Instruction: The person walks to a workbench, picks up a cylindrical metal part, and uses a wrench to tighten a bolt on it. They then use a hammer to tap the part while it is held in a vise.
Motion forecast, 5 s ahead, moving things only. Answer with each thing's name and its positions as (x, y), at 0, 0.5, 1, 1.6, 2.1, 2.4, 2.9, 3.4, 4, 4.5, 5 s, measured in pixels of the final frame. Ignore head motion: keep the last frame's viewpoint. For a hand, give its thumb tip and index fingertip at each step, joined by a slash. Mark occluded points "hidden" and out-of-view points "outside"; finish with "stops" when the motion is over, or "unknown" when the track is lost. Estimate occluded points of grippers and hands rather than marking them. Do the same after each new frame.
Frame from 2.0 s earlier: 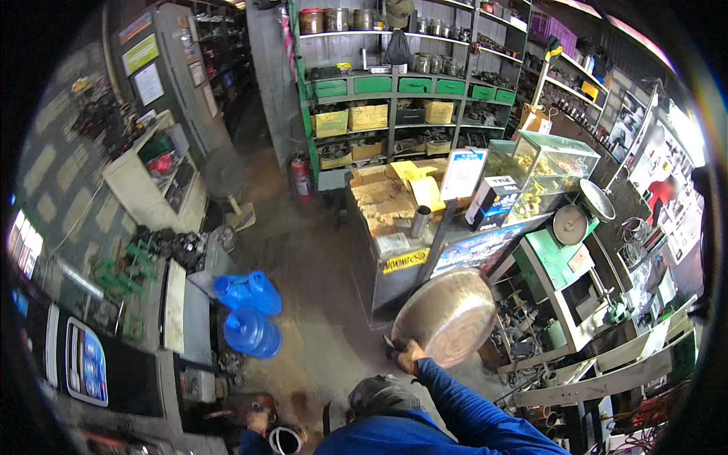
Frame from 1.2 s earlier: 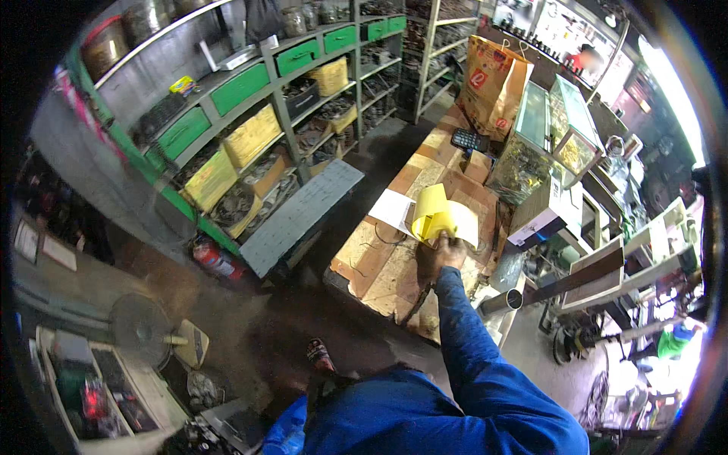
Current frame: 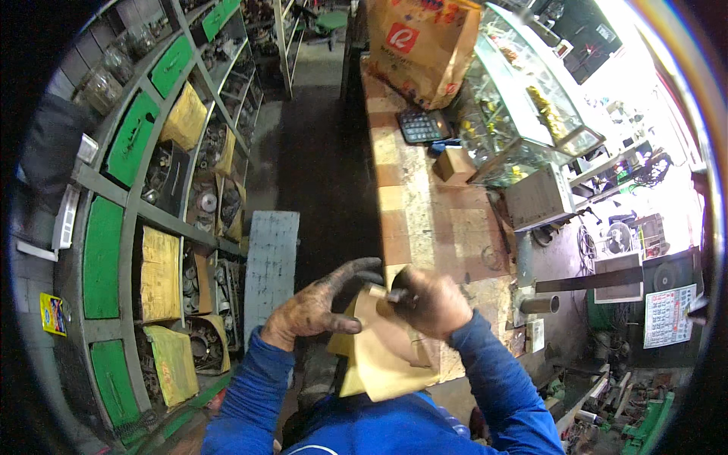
yellow paper envelope: (384, 347) (308, 286) (385, 310) hidden hidden hidden hidden hidden hidden hidden hidden
small dark metal plunger: (397, 296) (461, 230) (456, 233) (450, 236) (512, 268) (568, 329) hidden hidden hidden hidden hidden
left hand: (364, 338)/(376, 261) (311, 297)/(309, 290) (383, 322)/(384, 323) (343, 321)/(340, 321) (255, 319)/(254, 319) (275, 330)/(275, 329) (288, 343)/(285, 341) (406, 362)/(401, 358) (526, 303)/(520, 301) (580, 275)/(575, 273) (606, 239)/(601, 233)
right hand: (387, 308)/(400, 287) (450, 226)/(461, 220) (461, 232)/(469, 227) (437, 238)/(455, 228) (506, 263)/(509, 259) (567, 318)/(569, 316) (532, 315)/(550, 307) (510, 399)/(513, 390) (506, 412)/(507, 409) (561, 361)/(558, 359) (612, 286)/(611, 287)

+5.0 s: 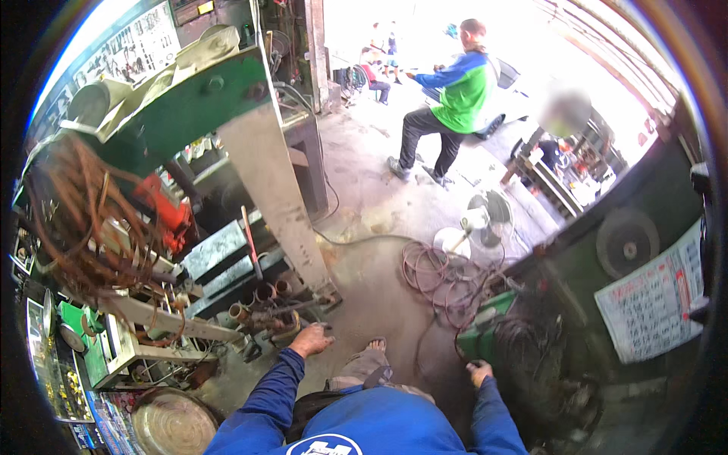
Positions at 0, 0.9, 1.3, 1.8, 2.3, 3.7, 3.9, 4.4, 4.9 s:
cylindrical metal solenoid with wire lead: hidden hidden hidden hidden hidden (97, 193) (97, 193) (91, 175) (86, 155)
left hand: (334, 343)/(328, 328) (355, 141)/(340, 147) (338, 89)/(331, 95) (305, 76)/(299, 83) (256, 87)/(249, 93) (117, 139)/(111, 136) (112, 151)/(107, 148) stops
right hand: (466, 365)/(470, 362) (411, 159)/(412, 160) (374, 133)/(370, 133) (341, 105)/(342, 107) (292, 97)/(294, 100) (119, 171)/(116, 176) (106, 196)/(103, 201) (107, 208)/(107, 213) (91, 161)/(82, 171)

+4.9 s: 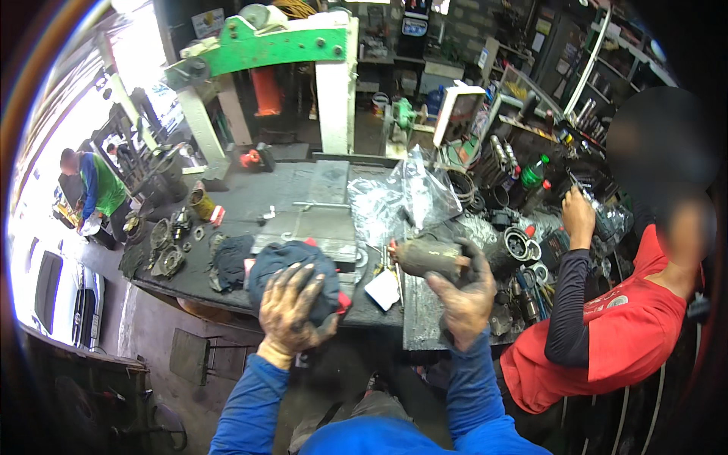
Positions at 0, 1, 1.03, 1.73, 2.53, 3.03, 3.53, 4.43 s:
cylindrical metal solenoid with wire lead: (430, 258) (129, 401) (126, 398) (112, 359) (278, 452) (377, 370) (412, 346) (454, 334)
small dark metal plunger: hidden (150, 396) (145, 392) (131, 366) outside (429, 434) hidden hidden
left hand: (335, 312)/(321, 278) (145, 405)/(145, 398) (141, 402)/(141, 396) (128, 374)/(130, 355) (300, 448)/(301, 439) (385, 376)/(380, 370) (394, 323)/(400, 320) (419, 317)/(426, 314)
right hand: (423, 277)/(454, 238) (151, 400)/(145, 392) (144, 395)/(138, 387) (124, 363)/(132, 363) outside (419, 428)/(433, 418) (539, 317)/(544, 315) (581, 272)/(580, 272)

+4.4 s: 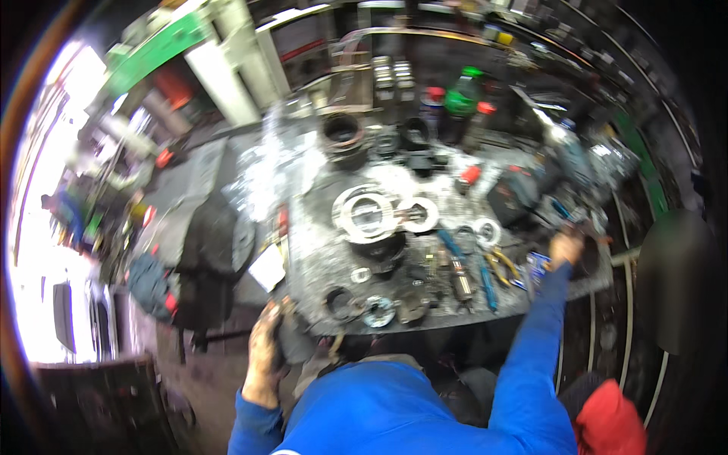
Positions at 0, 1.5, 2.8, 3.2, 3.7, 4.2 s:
cylindrical metal solenoid with wire lead: (292, 336) (333, 351) (383, 352) (382, 350) (390, 345) (354, 358)
Y-shaped socket wrench: hidden (397, 324) (439, 314) (440, 316) (442, 307) (412, 317)
left hand: (271, 308)/(288, 302) (355, 353)/(340, 334) (416, 355)/(394, 335) (410, 351)/(392, 339) (417, 345)/(399, 334) (385, 358)/(366, 340)
right hand: (560, 226)/(561, 226) (386, 318)/(387, 329) (430, 312)/(424, 324) (432, 310)/(429, 316) (435, 300)/(432, 302) (399, 319)/(395, 323)

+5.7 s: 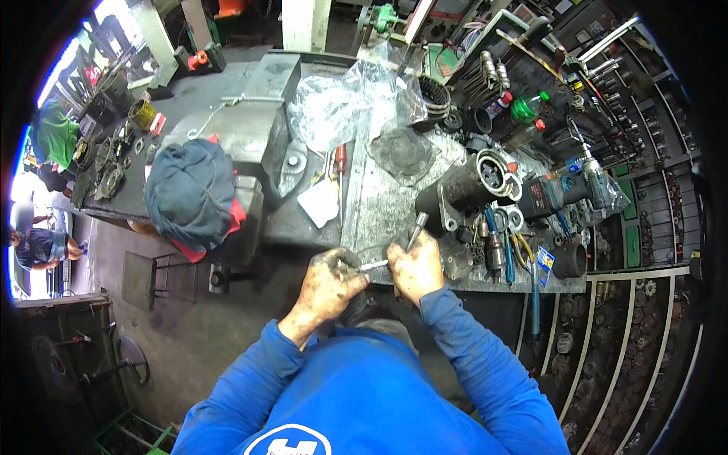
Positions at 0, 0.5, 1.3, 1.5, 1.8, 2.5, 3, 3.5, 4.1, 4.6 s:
cylindrical metal solenoid with wire lead: (344, 271) (335, 287) (335, 317) (329, 325) (305, 337) (164, 295) (136, 245) (140, 188) (159, 175) (148, 159)
Y-shaped socket wrench: (402, 255) (434, 252) (426, 248) (425, 249) (397, 220) (389, 212) (384, 207) stops
dark blue cap with red brim: (192, 195) (192, 195) (192, 195) (192, 195) (192, 195) (204, 192) (330, 99) (341, 129) stops
steel vise handle bar: (233, 276) (233, 276) (233, 276) (233, 276) (233, 276) (233, 276) (233, 276) (233, 276) (233, 276) (251, 292)
left hand: (368, 276)/(357, 268) (351, 278)/(343, 268) (314, 303)/(319, 280) (285, 298)/(312, 288) (249, 279)/(306, 297) (126, 250)/(157, 267) (122, 226)/(151, 215) (125, 184)/(164, 182) (155, 160)/(168, 148) (146, 141)/(157, 142)
right hand: (391, 249)/(395, 248) (424, 247)/(430, 245) (427, 253)/(417, 239) (427, 255)/(418, 242) (404, 233)/(396, 223) (210, 223)/(196, 179) (326, 101)/(345, 68) (318, 292)/(341, 281) (260, 319)/(281, 313) (254, 310)/(275, 298)

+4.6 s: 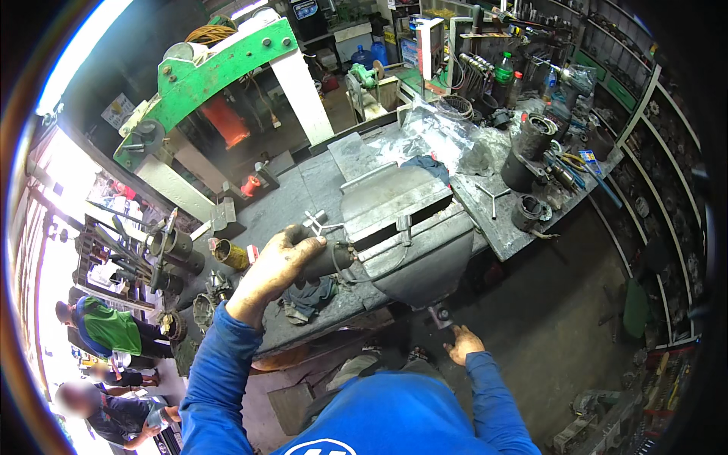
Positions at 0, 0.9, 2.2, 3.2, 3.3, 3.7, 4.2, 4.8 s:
steel vise handle bar: (448, 324) (505, 265) (427, 327) (381, 308) (356, 347) (480, 288) (385, 342) (447, 315)
small dark metal plunger: hidden (493, 280) hidden (434, 343) (407, 364) hidden hidden hidden
left hand: (321, 239)/(318, 243) (323, 240)/(318, 246) (325, 244)/(326, 244) (343, 261)/(343, 244) (336, 265)/(336, 246) (329, 262)/(329, 251) stops
right hand: (445, 346)/(454, 326) (483, 312)/(487, 267) (415, 327)/(407, 329) (431, 363)/(429, 345) (401, 376)/(395, 367) (463, 317)/(498, 297) (383, 360)/(388, 350) (452, 333)/(447, 308)

